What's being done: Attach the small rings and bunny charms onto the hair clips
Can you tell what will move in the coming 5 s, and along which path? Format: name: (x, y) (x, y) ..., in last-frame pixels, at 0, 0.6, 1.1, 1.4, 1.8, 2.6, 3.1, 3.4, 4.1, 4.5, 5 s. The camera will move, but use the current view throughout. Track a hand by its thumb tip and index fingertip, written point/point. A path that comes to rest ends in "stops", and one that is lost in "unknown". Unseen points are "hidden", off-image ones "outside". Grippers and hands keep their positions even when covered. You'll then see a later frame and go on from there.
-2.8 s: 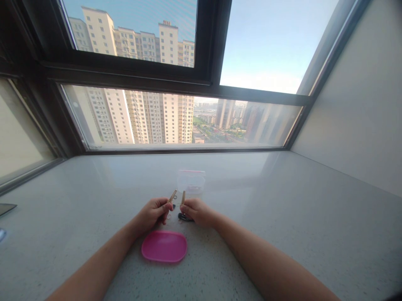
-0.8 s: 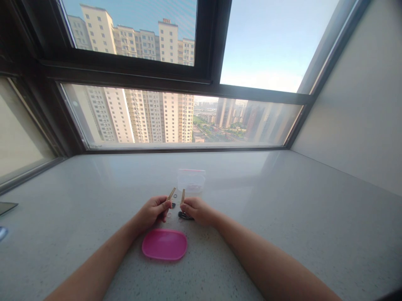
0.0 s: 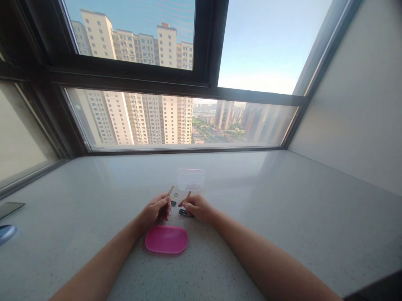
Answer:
left hand: (171, 197)/(170, 206) (171, 198)/(170, 207) (170, 198)/(176, 206) (171, 197)/(177, 204) (171, 197)/(178, 201) (171, 199)/(177, 194) (173, 203)/(175, 203) (172, 198)/(175, 201) (173, 200)/(177, 200) (174, 200)/(175, 204) (174, 201)/(174, 207)
right hand: (184, 206)/(181, 210) (182, 207)/(186, 214) (184, 204)/(191, 212) (183, 203)/(185, 209) (183, 202)/(185, 209) (184, 199)/(184, 206) (183, 201)/(181, 205) (182, 203)/(178, 201) (182, 203)/(180, 206) (183, 204)/(183, 210) (182, 204)/(181, 208)

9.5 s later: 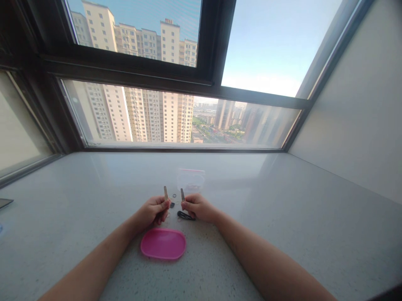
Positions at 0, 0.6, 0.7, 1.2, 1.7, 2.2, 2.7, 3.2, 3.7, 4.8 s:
right hand: (182, 204)/(184, 210) (182, 203)/(184, 210) (182, 203)/(183, 210) (181, 204)/(182, 210) (182, 204)/(179, 210) (181, 208)/(184, 214) (181, 211)/(190, 215) (180, 212)/(188, 214) (181, 209)/(189, 212) (181, 208)/(188, 211)

